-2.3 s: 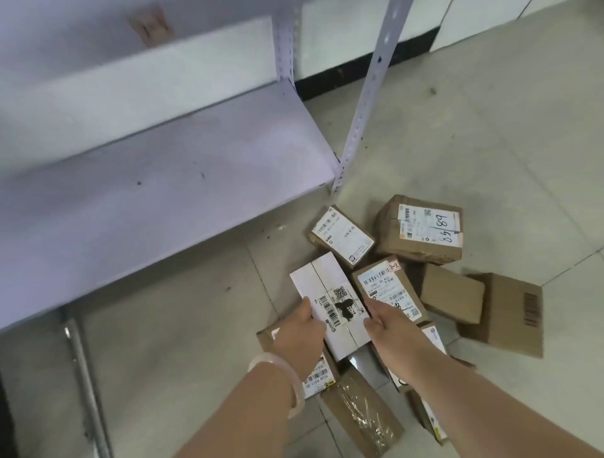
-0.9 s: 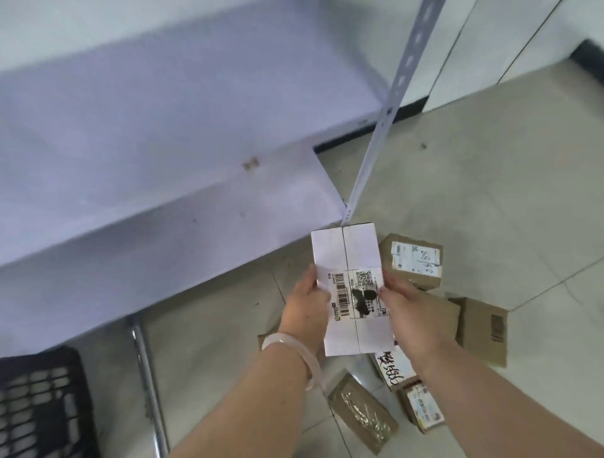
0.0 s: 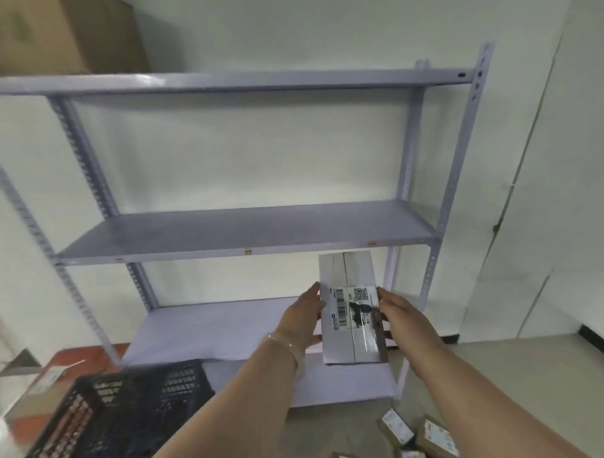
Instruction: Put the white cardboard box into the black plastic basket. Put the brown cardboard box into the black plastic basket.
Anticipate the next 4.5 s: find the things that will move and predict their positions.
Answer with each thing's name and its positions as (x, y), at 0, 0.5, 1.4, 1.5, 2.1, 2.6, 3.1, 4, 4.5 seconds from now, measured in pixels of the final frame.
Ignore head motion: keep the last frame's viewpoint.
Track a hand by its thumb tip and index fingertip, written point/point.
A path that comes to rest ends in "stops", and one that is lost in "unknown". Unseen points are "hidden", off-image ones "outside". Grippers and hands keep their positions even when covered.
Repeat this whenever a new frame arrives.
white cardboard box: (352, 307) (234, 291) (32, 360) (38, 367) (86, 410) (96, 424) (86, 413) hidden hidden
left hand: (325, 300)/(326, 284) (204, 287)/(205, 266) (5, 356)/(21, 342) (15, 362)/(28, 350) (75, 406)/(82, 404) (88, 421)/(92, 421) (84, 409)/(88, 401) (174, 325)/(191, 324) unknown
right hand: (380, 299)/(371, 284) (263, 283)/(256, 264) (47, 348)/(63, 333) (55, 355)/(69, 342) (98, 401)/(111, 394) (108, 418)/(117, 414) (111, 397)/(124, 393) (211, 349)/(221, 355) (349, 432)/(359, 438)

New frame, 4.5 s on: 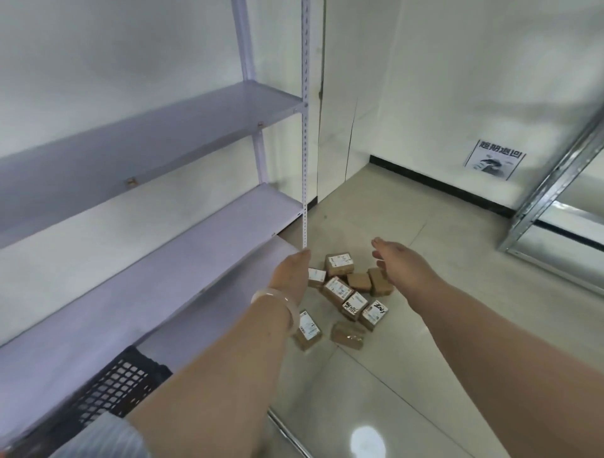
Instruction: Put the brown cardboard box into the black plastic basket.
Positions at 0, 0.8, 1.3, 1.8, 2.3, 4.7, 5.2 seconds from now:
brown box with yellow-cornered label: (306, 329) (306, 329) (306, 329) (304, 328) (290, 283) outside (88, 454)
right hand: (374, 236)/(369, 244) (315, 247)/(317, 251) (316, 307)/(317, 307) (309, 321)/(308, 317) (297, 271)/(293, 269) (72, 432)/(71, 427) (92, 436)/(96, 425)

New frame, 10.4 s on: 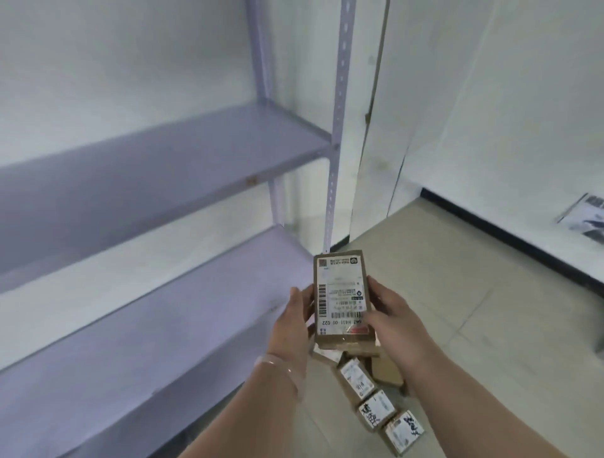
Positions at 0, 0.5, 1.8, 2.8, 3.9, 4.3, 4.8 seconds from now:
brown box wrapped in clear tape: (342, 299) (174, 433) outside outside hidden hidden hidden
left hand: (296, 288)/(328, 288) outside outside outside outside outside/(422, 435) (412, 364)/(406, 361)
right hand: (363, 317)/(351, 284) outside/(126, 457) outside outside outside outside (491, 396)/(480, 402)

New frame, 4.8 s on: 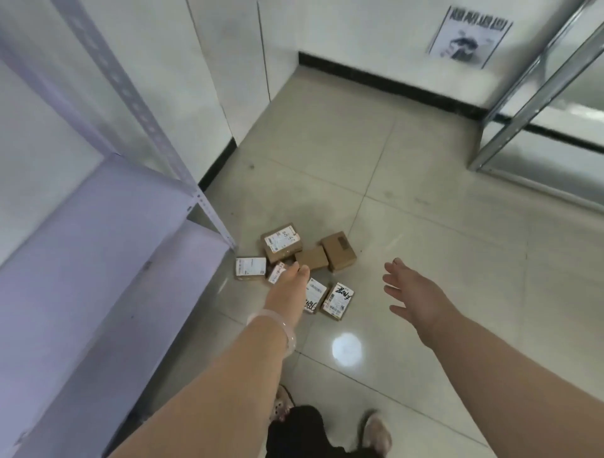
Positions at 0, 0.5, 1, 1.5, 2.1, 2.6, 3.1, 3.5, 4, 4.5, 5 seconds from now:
brown box with handwritten Chinese characters: (337, 300) (337, 300) (341, 300) (339, 254) (263, 63) hidden hidden hidden hidden outside outside
left hand: (305, 264)/(303, 260) (337, 289)/(335, 287) (336, 296)/(326, 288) (325, 247)/(335, 249) (196, 20)/(230, 53) unknown
right hand: (390, 260)/(382, 267) (364, 290)/(360, 296) (351, 298)/(344, 301) (355, 243)/(345, 246) outside unknown

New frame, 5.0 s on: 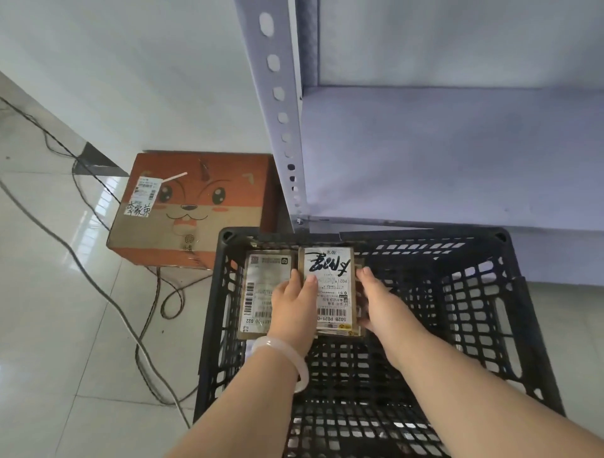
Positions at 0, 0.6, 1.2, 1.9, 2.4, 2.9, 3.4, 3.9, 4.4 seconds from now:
right hand: (363, 270)/(349, 275) (380, 264)/(367, 267) unknown

